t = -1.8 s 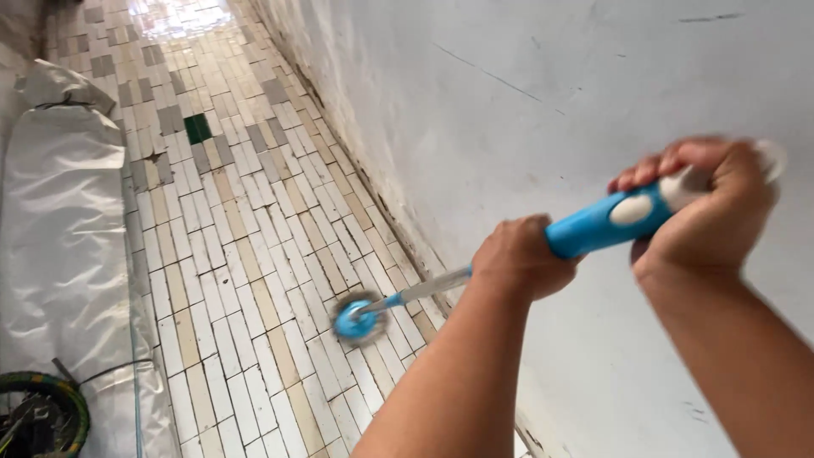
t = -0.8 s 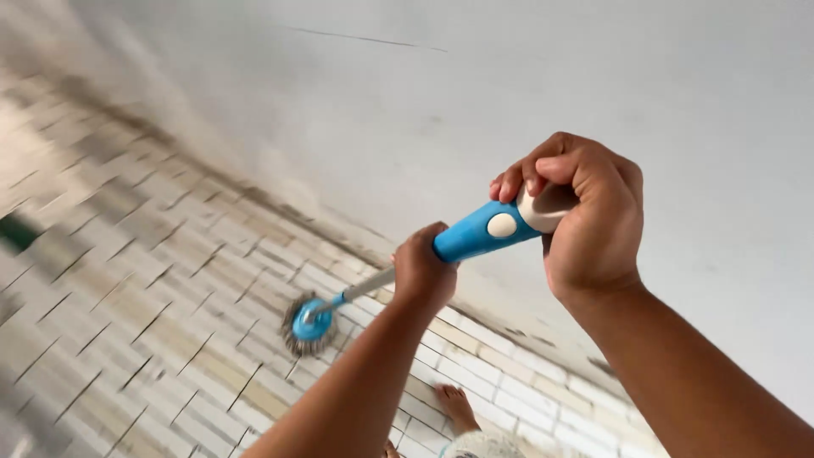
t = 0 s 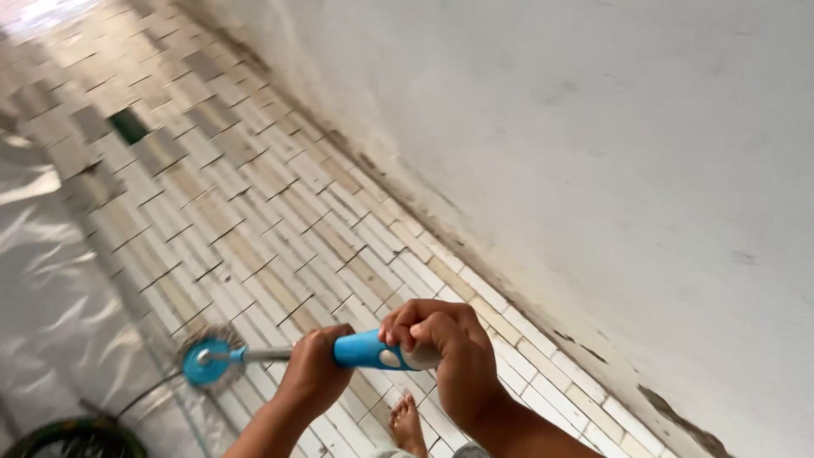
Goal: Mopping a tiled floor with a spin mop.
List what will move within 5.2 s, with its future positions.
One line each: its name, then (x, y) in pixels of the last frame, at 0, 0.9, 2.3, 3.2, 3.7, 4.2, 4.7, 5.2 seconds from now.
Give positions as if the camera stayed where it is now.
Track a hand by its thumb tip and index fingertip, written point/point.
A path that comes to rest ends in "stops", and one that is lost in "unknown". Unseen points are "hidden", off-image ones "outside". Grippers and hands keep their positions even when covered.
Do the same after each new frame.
blue and white spin mop: (343, 351) (810, 304) (667, 297) (345, 349) (530, 290) (778, 268) (423, 327) (535, 265)
left hand: (354, 354)/(358, 343) (775, 323)/(760, 307) (612, 290)/(635, 295) (335, 350)/(355, 337) (499, 296)/(510, 290) (697, 276)/(725, 276) (407, 343)/(412, 338) (511, 280)/(514, 267)
right hand: (433, 321)/(417, 342) outside outside (448, 336)/(452, 353) (728, 255)/(720, 277) outside (553, 268)/(557, 286) (742, 161)/(753, 192)

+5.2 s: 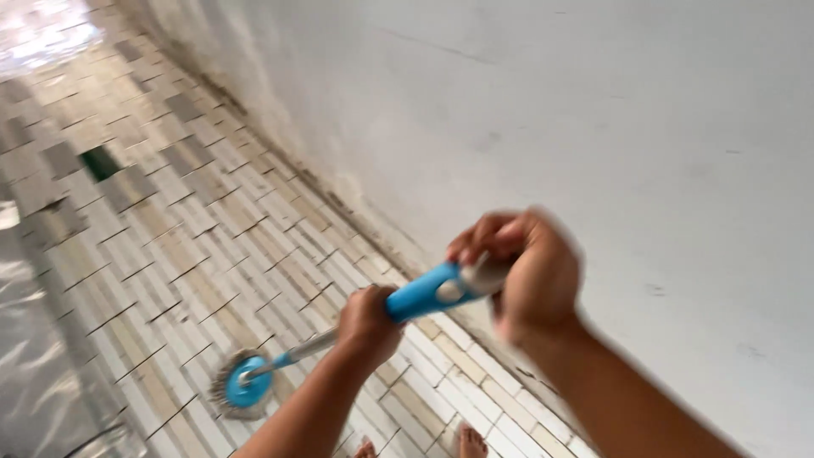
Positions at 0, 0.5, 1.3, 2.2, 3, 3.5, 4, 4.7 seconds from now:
blue and white spin mop: (396, 307) (692, 225) (406, 345) (732, 193) (384, 433) (575, 362) (418, 435) (549, 308)
left hand: (400, 318)/(406, 305) (654, 244)/(659, 222) (384, 352)/(395, 323) (707, 214)/(683, 223) (386, 423)/(387, 413) (580, 361)/(560, 365) (420, 432)/(424, 415) (557, 335)/(544, 334)
right hand: (511, 231)/(516, 256) outside (502, 288)/(516, 317) outside (504, 400)/(507, 432) (811, 255)/outside (557, 379)/(560, 405) unknown

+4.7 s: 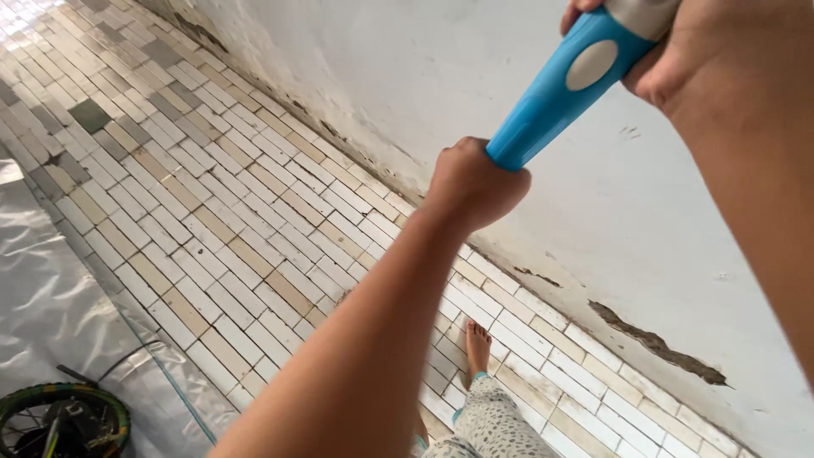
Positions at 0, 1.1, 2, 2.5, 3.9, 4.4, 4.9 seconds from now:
blue and white spin mop: (505, 154) (595, 205) (430, 267) outside outside (756, 398) (778, 347)
left hand: (512, 176)/(503, 184) (581, 215)/(600, 200) (416, 278)/(425, 266) outside outside (702, 403)/(715, 407) (711, 355)/(726, 360)

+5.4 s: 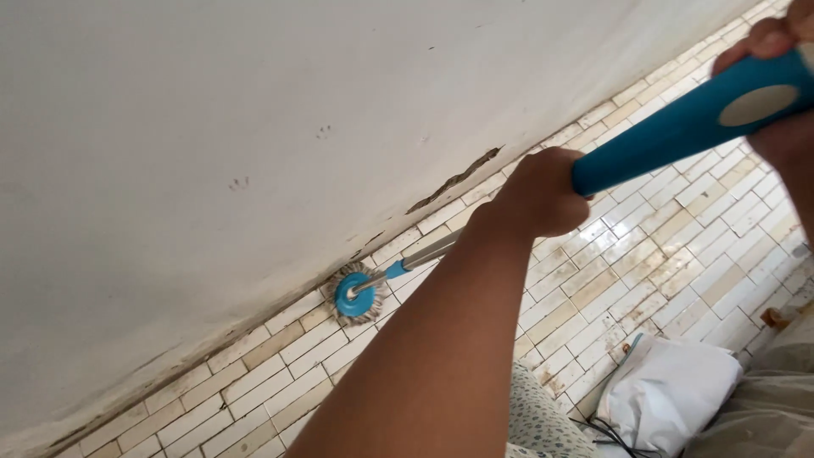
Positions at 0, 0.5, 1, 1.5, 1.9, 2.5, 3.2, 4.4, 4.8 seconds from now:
blue and white spin mop: (584, 176) (313, 269) (281, 281) (331, 166) (363, 166) (326, 401) (213, 251) outside outside
left hand: (568, 203)/(578, 200) (337, 279)/(345, 266) (302, 288)/(316, 274) (349, 184)/(359, 157) (372, 191)/(378, 168) (340, 391)/(347, 381) (238, 257)/(240, 249) outside outside

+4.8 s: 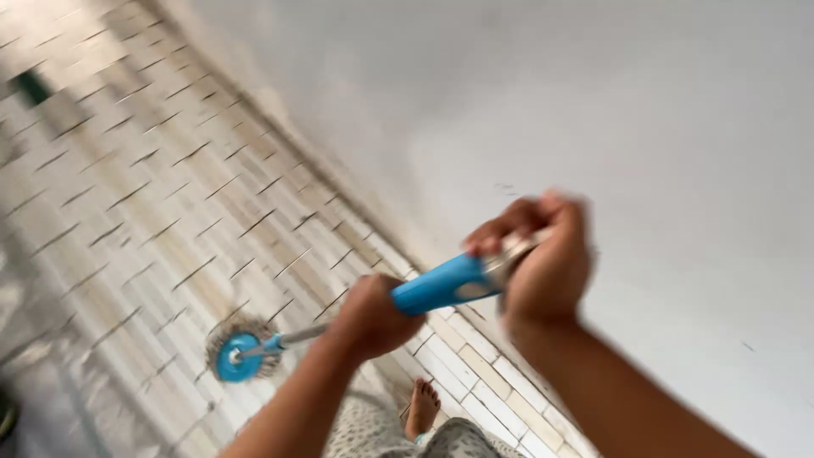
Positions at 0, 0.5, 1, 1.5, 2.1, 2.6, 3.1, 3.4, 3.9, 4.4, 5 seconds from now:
blue and white spin mop: (403, 299) (350, 333) (598, 198) (419, 324) (523, 295) (591, 257) (309, 240) (240, 287) (182, 357) (208, 298) outside
left hand: (420, 313)/(413, 310) (350, 338)/(351, 327) (601, 240)/(590, 244) (430, 333)/(431, 330) (528, 300)/(534, 298) (591, 269)/(594, 266) (357, 225)/(334, 254) (327, 241)/(316, 247) (269, 273)/(277, 250) (293, 265)/(292, 265) (184, 378)/(183, 379)
right hand: (557, 194)/(539, 230) (467, 245)/(435, 288) (765, 171)/(748, 66) (571, 232)/(557, 265) (779, 167)/(762, 214) unknown

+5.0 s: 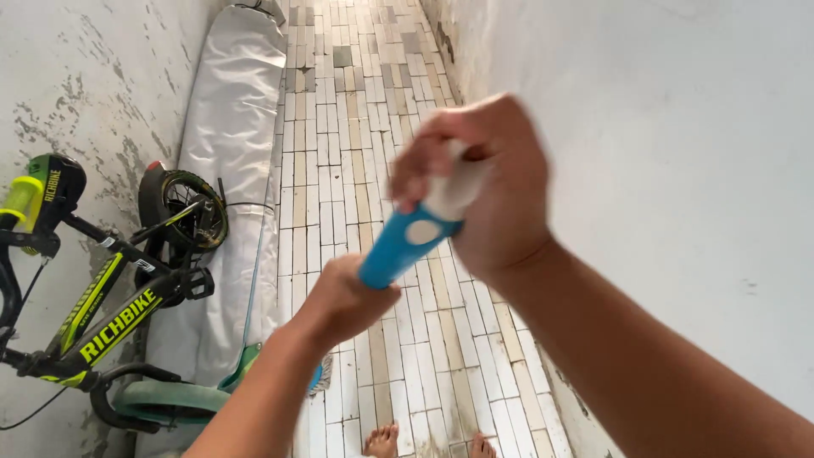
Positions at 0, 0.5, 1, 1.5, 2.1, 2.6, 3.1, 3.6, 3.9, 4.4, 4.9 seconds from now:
blue and white spin mop: (374, 274) (513, 300) (681, 325) (576, 337) (446, 384) (496, 433) (716, 386) (795, 374) (734, 374) (574, 444) outside
left hand: (395, 287)/(391, 288) (508, 298)/(510, 283) (684, 308)/(650, 326) (572, 340)/(551, 350) (452, 391)/(441, 387) (520, 411)/(506, 396) (750, 353)/(696, 344) outside/(772, 376) (748, 396)/(726, 370) outside/(562, 434) outside/(437, 446)
right hand: (483, 99)/(455, 156) (767, 106)/(720, 190) outside outside/(809, 270) (647, 343)/(589, 376) (645, 416)/outside outside outside outside outside outside

